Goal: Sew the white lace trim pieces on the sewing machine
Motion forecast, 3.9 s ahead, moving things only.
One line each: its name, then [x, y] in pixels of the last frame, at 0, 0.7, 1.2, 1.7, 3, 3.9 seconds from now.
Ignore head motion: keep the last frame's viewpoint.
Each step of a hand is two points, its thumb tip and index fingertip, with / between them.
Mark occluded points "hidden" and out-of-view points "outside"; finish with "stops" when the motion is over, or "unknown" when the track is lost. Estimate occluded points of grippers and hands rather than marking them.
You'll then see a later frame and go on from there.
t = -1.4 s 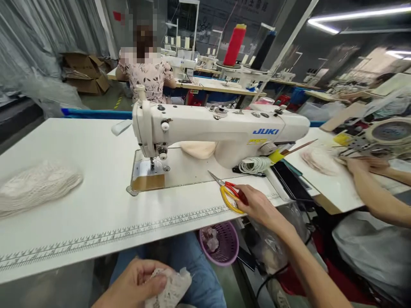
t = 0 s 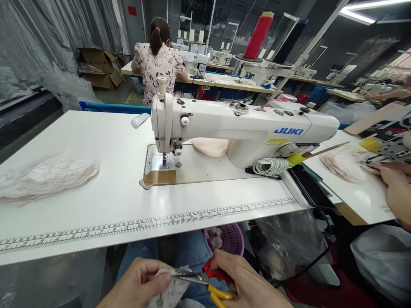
red and yellow scissors: [208, 280] [209, 280] [208, 278] hidden [201, 272] [194, 273]
white lace piece: [170, 288] [169, 288] [171, 285] [173, 287] [174, 294] [172, 307]
left hand: [174, 271]/[178, 282] [172, 270]/[177, 279] [175, 271]/[183, 278] [176, 272]/[181, 288] [174, 281]/[179, 304] outside/[175, 270]

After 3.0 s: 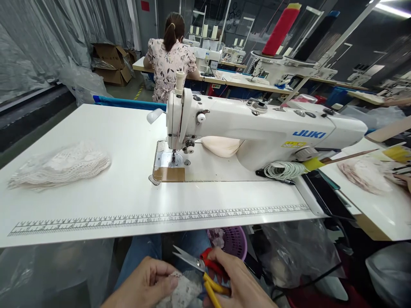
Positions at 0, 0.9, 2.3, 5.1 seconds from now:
red and yellow scissors: [207, 271] [202, 272] [198, 269] [266, 192]
white lace piece: [182, 291] [179, 303] [181, 302] hidden
left hand: [183, 278]/[185, 300] [182, 305]/[181, 266] [187, 284]/outside unknown
right hand: [209, 302]/[207, 267] [183, 305]/[196, 271] [184, 292]/[197, 267] [213, 231]/[212, 225]

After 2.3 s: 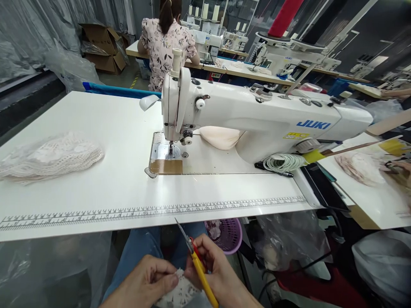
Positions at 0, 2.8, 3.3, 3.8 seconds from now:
red and yellow scissors: [196, 258] [264, 184] stops
white lace piece: [179, 291] hidden [178, 211] [146, 175]
right hand: [182, 282]/[195, 258] [211, 224]/[211, 218] [187, 223]/[189, 222] [209, 177]/[210, 183]

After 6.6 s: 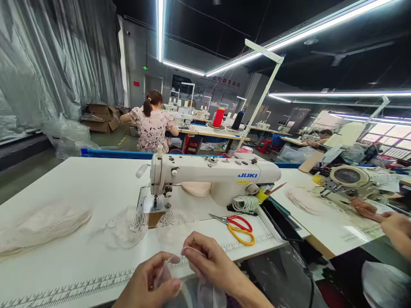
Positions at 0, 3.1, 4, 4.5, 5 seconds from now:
white lace piece: [125, 228] [125, 228] [125, 228] [125, 228] [135, 234]
sheer pale pink mesh piece: [187, 285] [207, 199] [211, 280] [169, 298] [130, 263]
right hand: [184, 249]/[188, 258] [232, 204]/[224, 205] [214, 252]/[211, 252] [181, 268]/[185, 276] [122, 244]/[126, 251]

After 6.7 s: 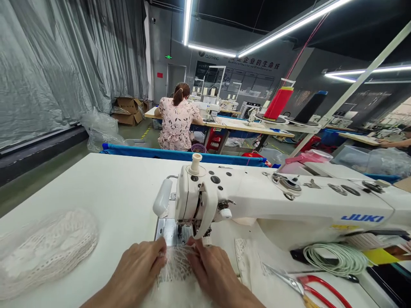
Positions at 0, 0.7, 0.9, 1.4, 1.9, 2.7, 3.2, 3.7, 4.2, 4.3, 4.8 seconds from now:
white lace piece: [176, 272] [171, 277] [170, 277] [170, 276] [172, 277] [176, 259] [174, 262] [178, 250] [178, 251] stops
left hand: [160, 253]/[162, 260] [155, 254]/[158, 262] [157, 250]/[157, 260] [154, 249]/[159, 253] [164, 253]/[174, 255] [169, 242]/[177, 242] unknown
right hand: [193, 254]/[187, 247] [193, 258]/[173, 252] [194, 259]/[174, 258] [188, 257]/[174, 255] [181, 269]/[179, 253] [186, 251]/[186, 242] [177, 286]/[186, 260] [180, 290]/[188, 283] [189, 270]/[185, 277] [189, 274]/[185, 280] [190, 274]/[185, 284]

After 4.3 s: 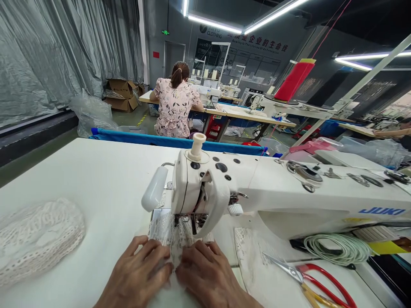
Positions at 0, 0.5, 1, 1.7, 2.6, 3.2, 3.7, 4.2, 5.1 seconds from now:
white lace piece: [175, 240] [173, 241] [176, 237] [174, 225] [168, 220] [161, 212] [165, 269] outside hidden
left hand: [168, 259]/[171, 270] [168, 267]/[167, 279] [170, 264]/[177, 262] [173, 238]/[179, 233] [170, 243]/[176, 235] [167, 233]/[172, 225] [151, 252]/[166, 247] unknown
right hand: [185, 268]/[182, 273] [188, 268]/[182, 276] [179, 284]/[183, 268] [177, 259]/[182, 227] [184, 259]/[184, 232] [185, 242]/[190, 234] [173, 269]/[180, 248] unknown

